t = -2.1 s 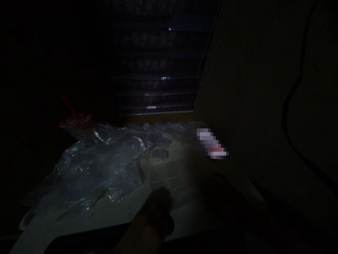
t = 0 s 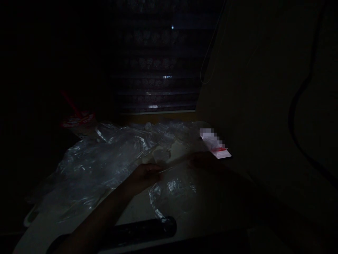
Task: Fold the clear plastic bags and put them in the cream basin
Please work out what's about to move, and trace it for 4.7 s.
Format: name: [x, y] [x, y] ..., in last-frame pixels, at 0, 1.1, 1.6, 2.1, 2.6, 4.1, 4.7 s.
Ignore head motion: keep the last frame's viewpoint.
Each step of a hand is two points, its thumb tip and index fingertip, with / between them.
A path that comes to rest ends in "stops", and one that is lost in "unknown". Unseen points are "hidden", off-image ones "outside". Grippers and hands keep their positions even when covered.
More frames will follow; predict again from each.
clear plastic bag: [174, 188] [174, 170] [175, 169] [177, 176] [178, 182] [171, 181] [172, 182]
left hand: [163, 179]/[165, 173] [165, 166]/[165, 167] [163, 166]/[163, 167] [161, 169]/[161, 168] [159, 174]/[159, 177] [168, 186]/[170, 167] [172, 183]/[175, 166]
right hand: [187, 162]/[187, 161] [187, 164]/[188, 170] [192, 164]/[188, 163] [194, 164]/[191, 167] [198, 164]/[193, 161] [173, 187]/[170, 167] [170, 198]/[170, 168]

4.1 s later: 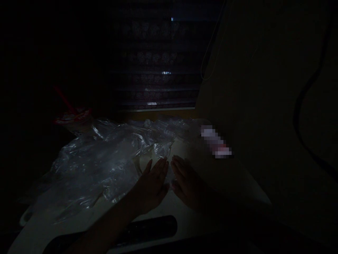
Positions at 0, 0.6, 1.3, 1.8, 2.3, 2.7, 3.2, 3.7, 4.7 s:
clear plastic bag: [170, 179] [171, 180] [173, 177] [179, 178] [168, 178] [171, 176] [174, 177] [177, 180] [176, 179]
right hand: [173, 186]/[170, 165] [169, 197]/[169, 166] [177, 191]/[177, 165] [193, 178]/[195, 159] [165, 180]/[166, 159] [173, 179]/[172, 160] [180, 177]/[181, 158] [188, 172]/[186, 161] [191, 171]/[189, 159]

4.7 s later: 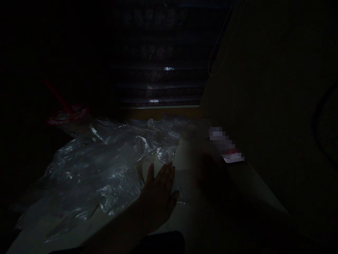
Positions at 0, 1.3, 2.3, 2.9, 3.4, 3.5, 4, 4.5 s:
right hand: [199, 177]/[197, 164] [192, 181]/[193, 162] [191, 184]/[189, 164] [187, 189]/[184, 167] [197, 179]/[200, 161] [199, 177]/[201, 161] [189, 185]/[183, 168] [195, 183]/[193, 164]

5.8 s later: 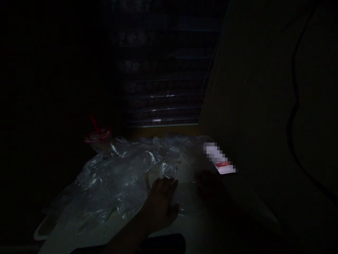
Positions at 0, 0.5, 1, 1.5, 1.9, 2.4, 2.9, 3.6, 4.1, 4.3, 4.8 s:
clear plastic bag: [185, 199] [186, 202] [187, 203] [179, 170] [179, 173] [180, 174] [180, 174] [179, 180] [179, 179] [180, 178] [183, 176]
left hand: [175, 208]/[180, 183] [175, 215]/[186, 190] [178, 204]/[184, 182] [176, 170]/[177, 174] [176, 172]/[177, 169] [173, 172]/[174, 172] [172, 172]/[173, 171] [170, 175]/[172, 174] [167, 174]/[173, 176] [167, 175]/[174, 177] [175, 178]/[178, 171]
right hand: [199, 187]/[193, 178] [194, 194]/[193, 190] [195, 194]/[192, 190] [187, 163]/[184, 163] [183, 171]/[188, 179] [185, 169]/[190, 177] [185, 169]/[189, 176] [186, 171]/[182, 173] [187, 167]/[183, 167] [187, 167]/[184, 163] [192, 168]/[188, 163]

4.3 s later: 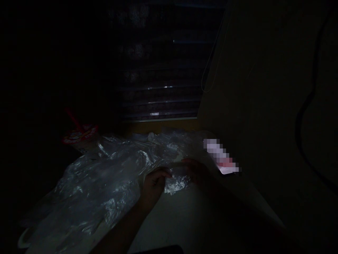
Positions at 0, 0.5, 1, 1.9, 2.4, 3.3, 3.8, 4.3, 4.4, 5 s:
clear plastic bag: [177, 180] [181, 177] [184, 172] [181, 171] stops
left hand: [163, 177]/[171, 179] [172, 181]/[176, 172] [175, 177]/[179, 165] [180, 180]/[174, 164] [178, 183]/[173, 165] [178, 183]/[177, 167] [178, 179]/[177, 165] [173, 177]/[176, 171] [172, 176]/[176, 170] [176, 175]/[178, 163]
right hand: [186, 168]/[182, 162] [191, 168]/[187, 162] [193, 165]/[187, 158] [194, 163]/[190, 158] [178, 183]/[174, 165] [178, 182]/[178, 165] [179, 178]/[181, 163] [186, 175]/[182, 162] stops

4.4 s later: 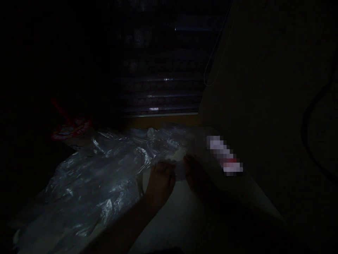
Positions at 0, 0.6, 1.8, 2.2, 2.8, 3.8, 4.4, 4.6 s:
left hand: [172, 175]/[176, 168] [177, 173]/[178, 161] [177, 180]/[175, 162] [178, 178]/[174, 162] stops
right hand: [188, 173]/[183, 160] [186, 173]/[183, 161] [178, 180]/[178, 163] [182, 175]/[186, 159] [184, 175]/[187, 159] [175, 185]/[173, 166] [183, 175]/[184, 159] [184, 173]/[186, 158]

